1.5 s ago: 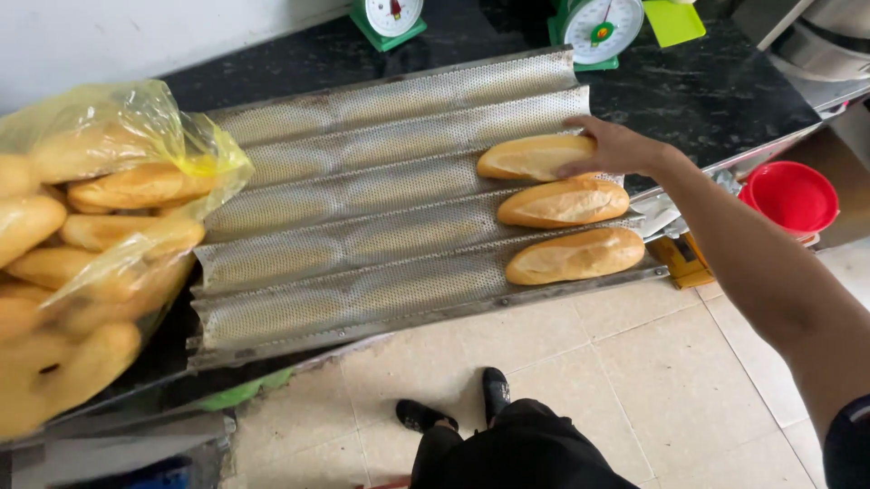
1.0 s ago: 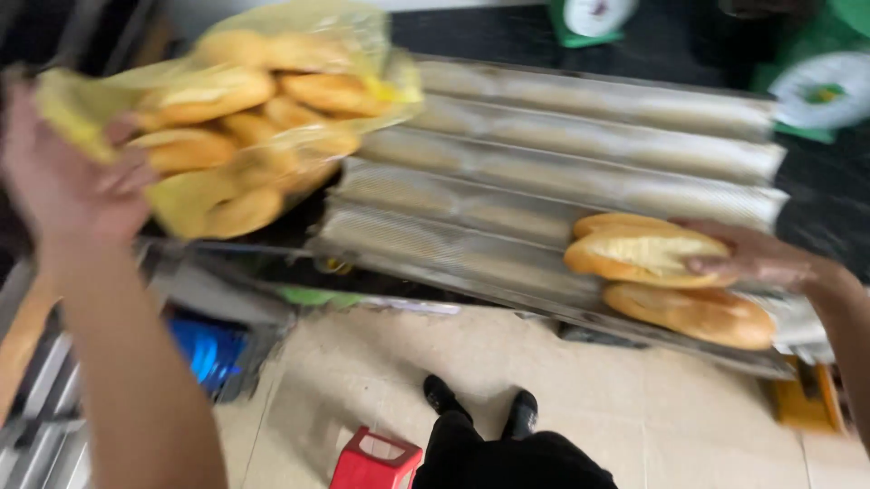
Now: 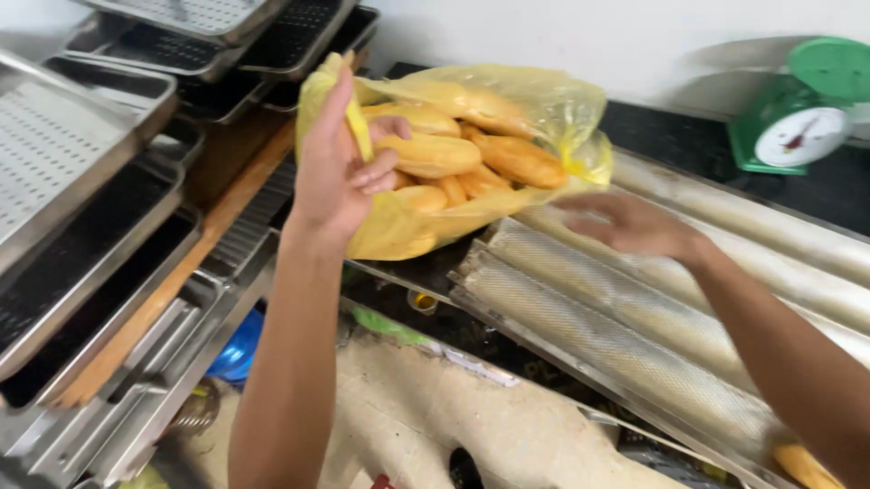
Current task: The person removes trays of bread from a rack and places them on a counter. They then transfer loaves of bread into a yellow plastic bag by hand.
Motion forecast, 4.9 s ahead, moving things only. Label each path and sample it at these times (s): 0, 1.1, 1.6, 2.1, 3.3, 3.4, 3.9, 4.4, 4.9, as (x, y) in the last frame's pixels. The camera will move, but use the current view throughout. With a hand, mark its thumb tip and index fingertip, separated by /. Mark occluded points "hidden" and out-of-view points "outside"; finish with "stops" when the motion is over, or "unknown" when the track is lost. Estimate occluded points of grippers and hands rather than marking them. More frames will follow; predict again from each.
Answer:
yellow plastic bag: (449, 156) (481, 162) (456, 157) (453, 161) (378, 76) (386, 97) (398, 79) hidden hidden
bread loaf: (809, 469) (834, 444) (465, 173) (402, 133) hidden hidden hidden hidden hidden
left hand: (336, 77)/(369, 61) (341, 82)/(387, 93) (351, 79)/(380, 79) (265, 10)/(295, 5) outside outside (286, 13)/(284, 81) (177, 408)/(181, 377) outside
right hand: (571, 227)/(561, 204) (851, 430)/(827, 397) (499, 216)/(481, 140) (558, 121)/(569, 90) outside outside unknown

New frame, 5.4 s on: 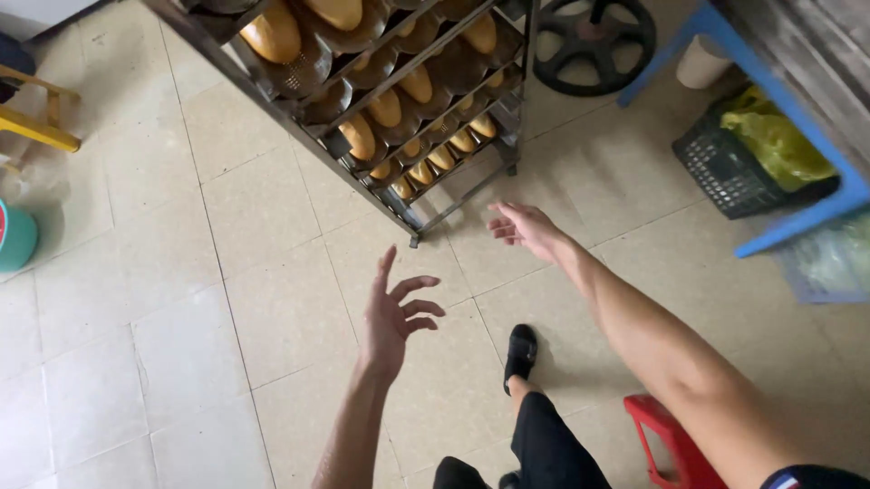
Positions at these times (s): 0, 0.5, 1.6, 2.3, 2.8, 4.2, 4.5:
perforated baguette tray: (438, 152) (438, 152) (406, 187) (445, 337) outside outside outside
left hand: (377, 268)/(396, 246) (355, 139)/(385, 136) (287, 148)/(315, 153) (279, 315)/(305, 317) unknown
right hand: (501, 204)/(489, 209) (430, 118)/(426, 130) (485, 268)/(481, 259) outside outside unknown

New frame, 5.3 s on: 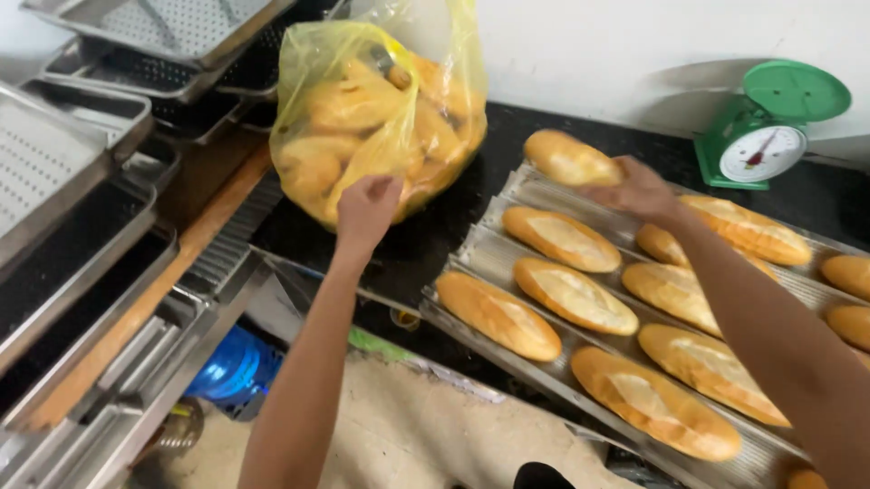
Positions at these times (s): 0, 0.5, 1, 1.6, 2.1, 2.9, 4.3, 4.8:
yellow plastic bag: (378, 122) (373, 109) (340, 88) (296, 129) (334, 151) (285, 140) hidden (356, 154)
bread loaf: (578, 153) (571, 164) (541, 119) (376, 85) (376, 85) (376, 85) hidden hidden
bread loaf: (571, 162) (569, 181) (548, 138) (381, 110) (400, 116) stops
bread loaf: (561, 238) (561, 238) (561, 238) (561, 238) (547, 235) (512, 225) hidden hidden
bread loaf: (575, 295) (575, 295) (575, 295) (575, 295) (575, 295) (527, 244) hidden hidden
bread loaf: (498, 315) (498, 315) (498, 315) (498, 315) (498, 315) (498, 315) (554, 272) (680, 276)
left hand: (398, 178)/(395, 181) (391, 40)/(377, 56) (210, 7)/(217, 17) (129, 6)/(148, 11) (195, 66)/(243, 63) (134, 50)/(184, 46) unknown
right hand: (586, 193)/(606, 174) (589, 189)/(603, 168) (561, 144)/(571, 131) (377, 94)/(381, 75) (556, 255)/(581, 240) (539, 259)/(556, 236) (569, 302)/(588, 279) (719, 295)/(724, 282)

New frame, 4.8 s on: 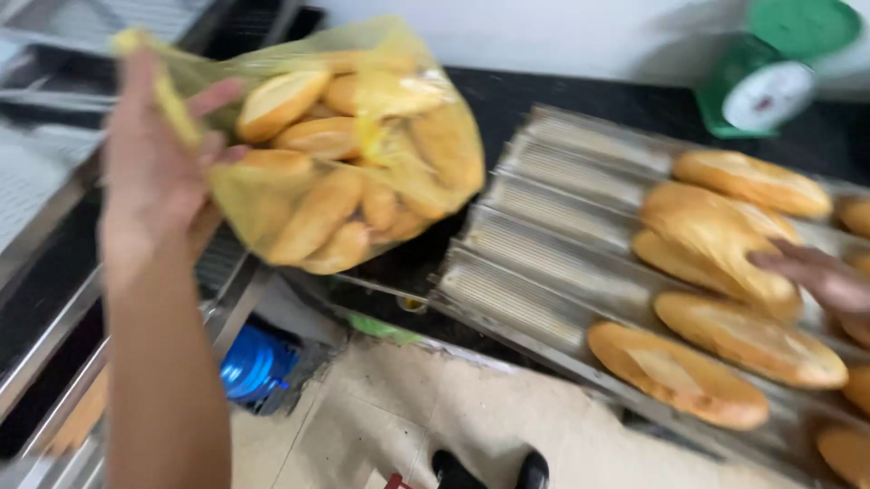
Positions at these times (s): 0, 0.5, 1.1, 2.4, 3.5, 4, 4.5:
yellow plastic bag: (347, 147) (324, 156) (290, 164) (345, 168) (312, 162) (332, 161) (345, 160)
bread loaf: (714, 244) (556, 197) (361, 139) hidden hidden hidden hidden
bread loaf: (752, 182) (752, 182) (752, 182) (719, 224) hidden hidden hidden
bread loaf: (754, 221) (754, 221) (754, 221) (712, 237) hidden hidden hidden
bread loaf: (700, 269) (542, 185) (377, 98) hidden hidden hidden hidden
bread loaf: (749, 338) (749, 338) (749, 338) (749, 338) (749, 338) (724, 340) (650, 359)
bread loaf: (677, 374) (677, 374) (677, 374) (677, 374) (677, 374) (677, 374) (649, 419)
left hand: (128, 53)/(169, 57) (86, 39)/(152, 35) outside (166, 166)/(186, 147) (110, 75)/(150, 25) unknown

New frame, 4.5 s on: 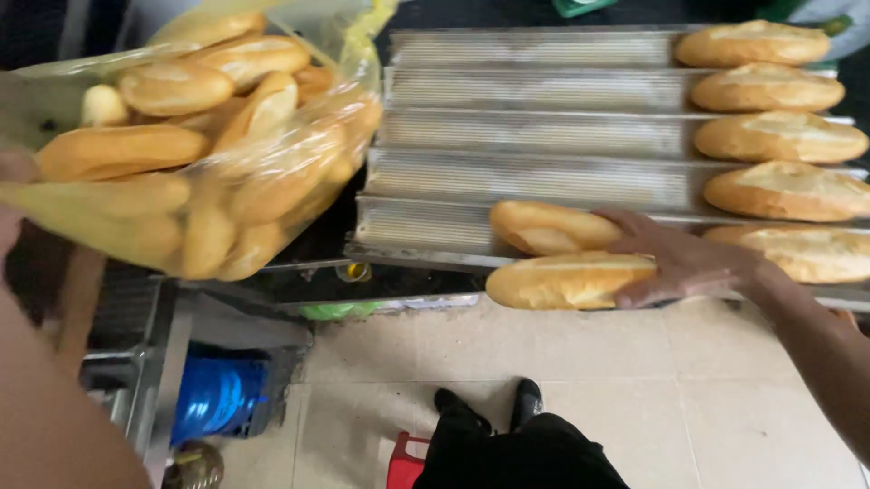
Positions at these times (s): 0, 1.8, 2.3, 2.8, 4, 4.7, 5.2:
yellow plastic bag: (197, 143) hidden hidden hidden (130, 89) (148, 90) (149, 61)
bread loaf: (752, 45) (728, 50) (753, 60) (694, 110) (190, 17) hidden hidden
bread loaf: (765, 90) (765, 90) (765, 90) (683, 88) outside hidden hidden
right hand: (616, 301)/(599, 215) (750, 45)/(775, 21) (771, 67)/(774, 70) (736, 98)/(712, 116) outside outside outside

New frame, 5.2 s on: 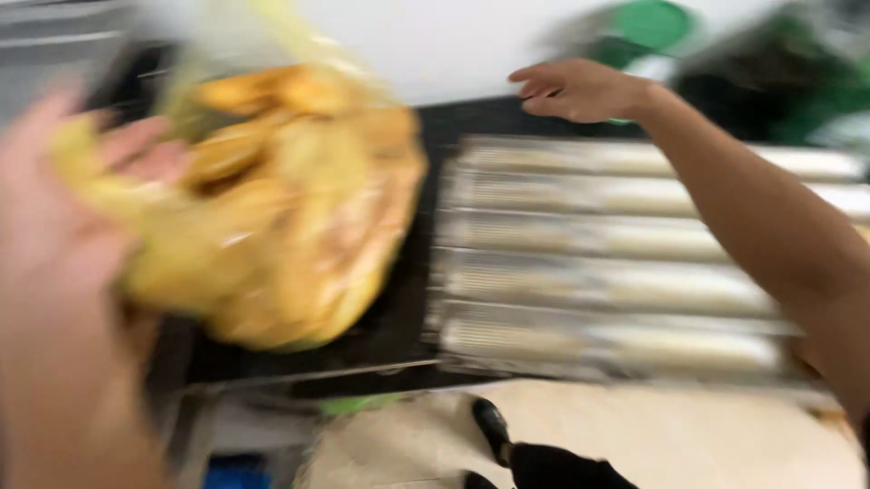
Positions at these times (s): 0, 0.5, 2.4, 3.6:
yellow plastic bag: (279, 197) (364, 232) (267, 203) (262, 194)
bread loaf: hidden (821, 281) (241, 113) hidden
bread loaf: (848, 331) (848, 331) (602, 240) hidden
bread loaf: (855, 394) (855, 394) (671, 252) hidden
left hand: (59, 102)/(105, 117) (362, 182)/(355, 152) (249, 106)/(208, 116) outside
right hand: (531, 106)/(513, 70) (832, 263)/(841, 249) (703, 240)/(634, 263) (166, 104)/(164, 106)

